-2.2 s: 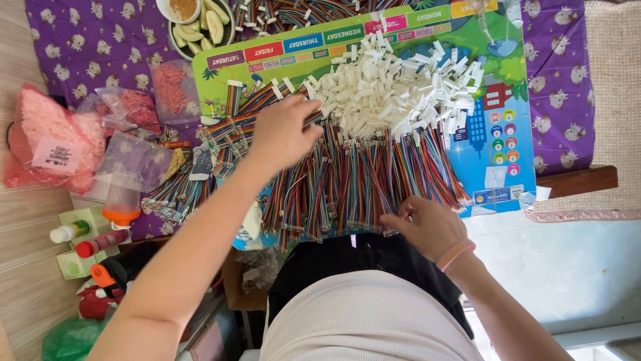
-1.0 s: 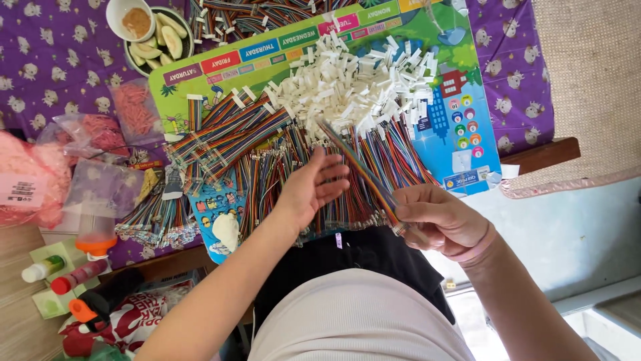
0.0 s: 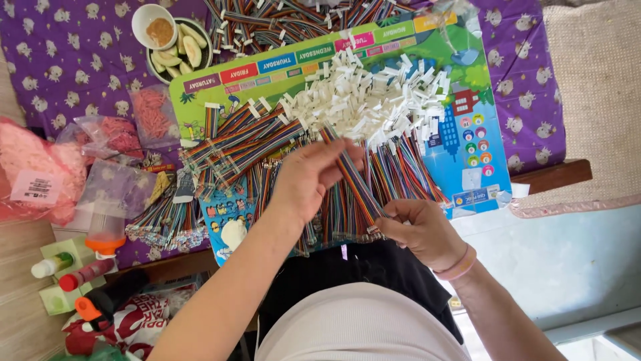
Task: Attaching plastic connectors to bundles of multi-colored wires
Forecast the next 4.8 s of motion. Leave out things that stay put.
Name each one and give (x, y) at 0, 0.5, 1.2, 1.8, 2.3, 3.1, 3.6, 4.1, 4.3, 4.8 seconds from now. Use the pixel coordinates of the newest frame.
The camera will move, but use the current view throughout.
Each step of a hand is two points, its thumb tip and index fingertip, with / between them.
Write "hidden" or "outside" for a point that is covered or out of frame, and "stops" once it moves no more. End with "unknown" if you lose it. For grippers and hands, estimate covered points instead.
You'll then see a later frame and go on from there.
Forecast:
multi-colored wire bundle: (353, 178) (349, 218) (335, 217) (332, 222) (322, 220) (322, 234) (314, 237) stops
white plastic connector: hidden hidden hidden hidden (379, 193) (370, 223) stops
left hand: (345, 140)/(352, 139) (380, 188)/(380, 190) (375, 192)/(376, 194) (368, 195)/(372, 195) (360, 202)/(365, 203) (363, 237)/(371, 237) (356, 234)/(362, 236) (357, 231)/(361, 234) (357, 231)/(360, 233) (353, 231)/(355, 235)
right hand: (377, 221)/(385, 231) (377, 163)/(374, 173) (372, 165)/(368, 172) (376, 168)/(367, 179) (382, 209)/(372, 168) (372, 227)/(354, 227) (377, 226)/(369, 216) stops

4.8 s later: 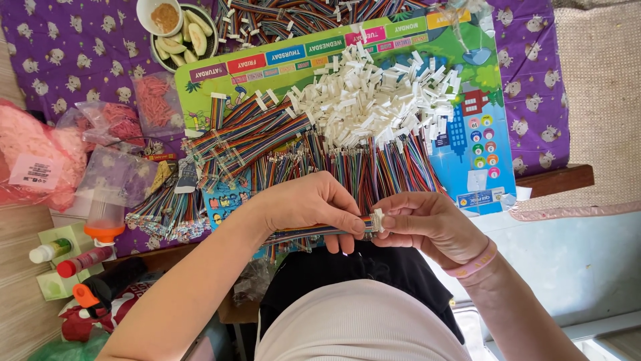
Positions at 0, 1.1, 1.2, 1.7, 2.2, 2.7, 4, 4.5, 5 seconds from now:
multi-colored wire bundle: (319, 232) (318, 231) (320, 231) (319, 233) (321, 232) (324, 229) (274, 159) (267, 137) (267, 137)
white plastic connector: (379, 221) (378, 224) (380, 226) (378, 222) (377, 216) (381, 209) (316, 148) (301, 102) (301, 102)
handful of white plastic connectors: hidden hidden hidden hidden hidden hidden hidden (371, 94) (405, 110)
left hand: (363, 231)/(365, 234) (363, 233)/(366, 235) (364, 233)/(367, 236) (365, 234)/(367, 236) (366, 230)/(366, 234) (374, 218)/(377, 228) (307, 151)/(310, 162) (304, 146)/(305, 140) (358, 201)/(350, 213)
right hand: (387, 224)/(377, 213) (384, 228)/(377, 222) (383, 229)/(377, 224) (382, 224)/(378, 219) (377, 222)/(376, 217) (378, 214)/(376, 210) (383, 148)/(376, 153) (349, 93)/(358, 98) (394, 73)/(393, 86)

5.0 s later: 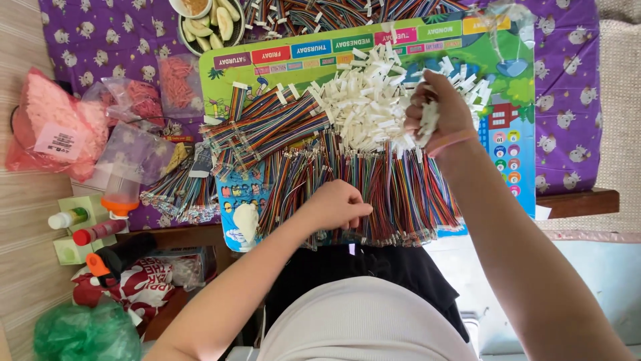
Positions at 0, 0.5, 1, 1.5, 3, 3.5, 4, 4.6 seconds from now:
multi-colored wire bundle: hidden (354, 205) (391, 204) (371, 186) (375, 195) (365, 202) (356, 237) (351, 241)
handful of white plastic connectors: (428, 120) (387, 241) (425, 257) hidden (418, 234) (415, 243) (415, 216) (408, 211)
left hand: (369, 208)/(359, 219) (352, 199)/(348, 209) (354, 164)/(367, 173) (391, 220)/(396, 211) (395, 209)/(399, 208) (358, 152)/(369, 150) (390, 208)/(393, 206) (394, 207)/(395, 206)
right hand: (420, 81)/(417, 94) (364, 215)/(368, 234) (401, 239)/(406, 255) (388, 234)/(385, 241) (385, 239)/(393, 248) (384, 248)/(384, 259) (396, 186)/(388, 192) (391, 181)/(386, 183)

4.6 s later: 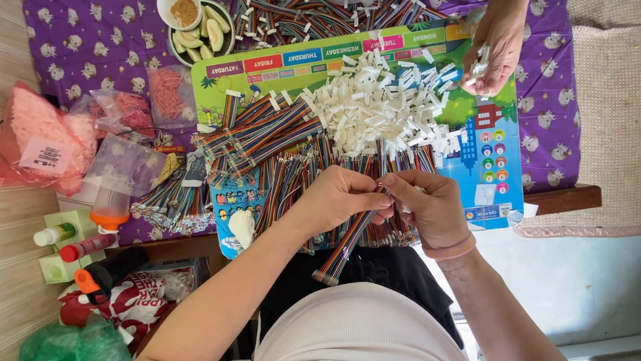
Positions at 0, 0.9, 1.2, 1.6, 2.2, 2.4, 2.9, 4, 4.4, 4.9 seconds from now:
multi-colored wire bundle: (350, 239) (338, 226) (341, 233) (339, 236) (334, 226) (333, 227) (341, 236) (326, 227) stops
handful of white plastic connectors: (405, 208) (413, 215) (406, 227) (409, 233) (409, 216) (406, 214) (398, 210) (412, 236) (415, 235) (420, 233)
white plastic connector: hidden hidden hidden hidden hidden hidden (383, 197) (383, 219) stops
left hand: (390, 203)/(392, 203) (376, 211)/(383, 212) (380, 218)/(385, 221) (384, 225)/(387, 227) (378, 212)/(381, 217) (376, 213)/(377, 216) (383, 223)/(386, 225) (371, 231)/(370, 236) stops
right hand: (387, 178)/(382, 181) (398, 199)/(376, 184) (386, 205)/(379, 194) (391, 209)/(378, 204) (402, 193)/(385, 193) (397, 200)/(381, 191) (388, 187)/(372, 189) (389, 223)/(381, 214) stops

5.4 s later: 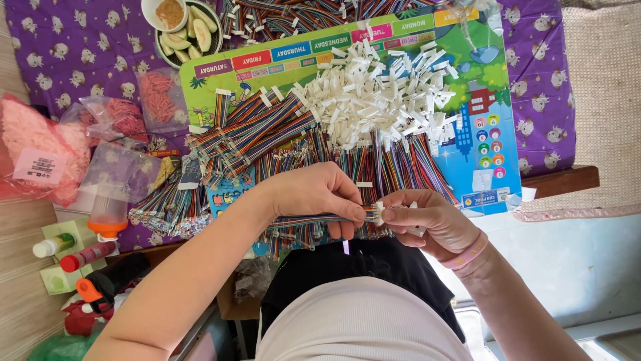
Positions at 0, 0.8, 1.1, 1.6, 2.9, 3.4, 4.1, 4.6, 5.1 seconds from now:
multi-colored wire bundle: (322, 220) (315, 226) (315, 228) (316, 230) (326, 211) (318, 217) (270, 127) stops
handful of white plastic connectors: (416, 227) (406, 219) (404, 218) (403, 213) (398, 214) (391, 213) (413, 206) hidden hidden
white plastic connector: (379, 214) (370, 222) (372, 224) (372, 216) (370, 211) (362, 213) (317, 126) (310, 128) (310, 128)
left hand: (363, 219)/(364, 226) (356, 228)/(357, 234) (358, 229)/(359, 234) (359, 227)/(359, 236) (356, 213)/(354, 227) (354, 214)/(352, 230) (311, 135)/(314, 135) (353, 197)/(339, 209) (345, 196)/(346, 200)
right hand: (389, 218)/(378, 211) (378, 226)/(371, 220) (376, 226)/(372, 222) (375, 221)/(375, 217) (369, 215)/(371, 212) (365, 217)/(366, 213) (399, 175)/(389, 187) (374, 214)/(369, 223) (369, 218)/(377, 242)

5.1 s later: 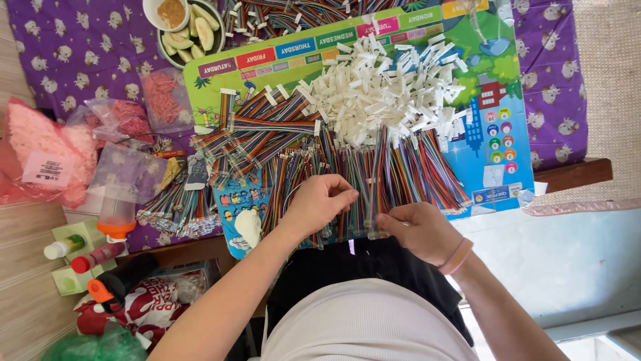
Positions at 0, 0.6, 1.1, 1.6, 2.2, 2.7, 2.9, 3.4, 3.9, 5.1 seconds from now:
multi-colored wire bundle: (376, 186) (385, 157) (358, 175) (352, 202) (350, 224) (345, 229) (346, 230) (346, 229) (343, 229) (334, 222)
handful of white plastic connectors: hidden hidden hidden hidden (413, 201) (416, 216) (415, 217) (412, 221) (412, 218) (430, 228)
white plastic connector: hidden hidden hidden hidden hidden hidden hidden hidden (387, 196) (392, 214)
left hand: (355, 193)/(355, 198) (385, 194)/(382, 195) (370, 157)/(381, 159) (372, 157)/(381, 166) (387, 198)/(391, 199) (382, 200)/(387, 202) (386, 203)/(389, 204) (382, 202)/(386, 203) (382, 213)/(387, 213) (376, 226)/(376, 231)
right hand: (379, 216)/(388, 240) (388, 207)/(399, 237) (379, 227)/(391, 242) (396, 195)/(382, 203) (389, 173)/(382, 183) (396, 173)/(395, 204) (392, 174)/(392, 199) (393, 180)/(389, 199) (392, 198)/(378, 190) (401, 220)/(388, 207)

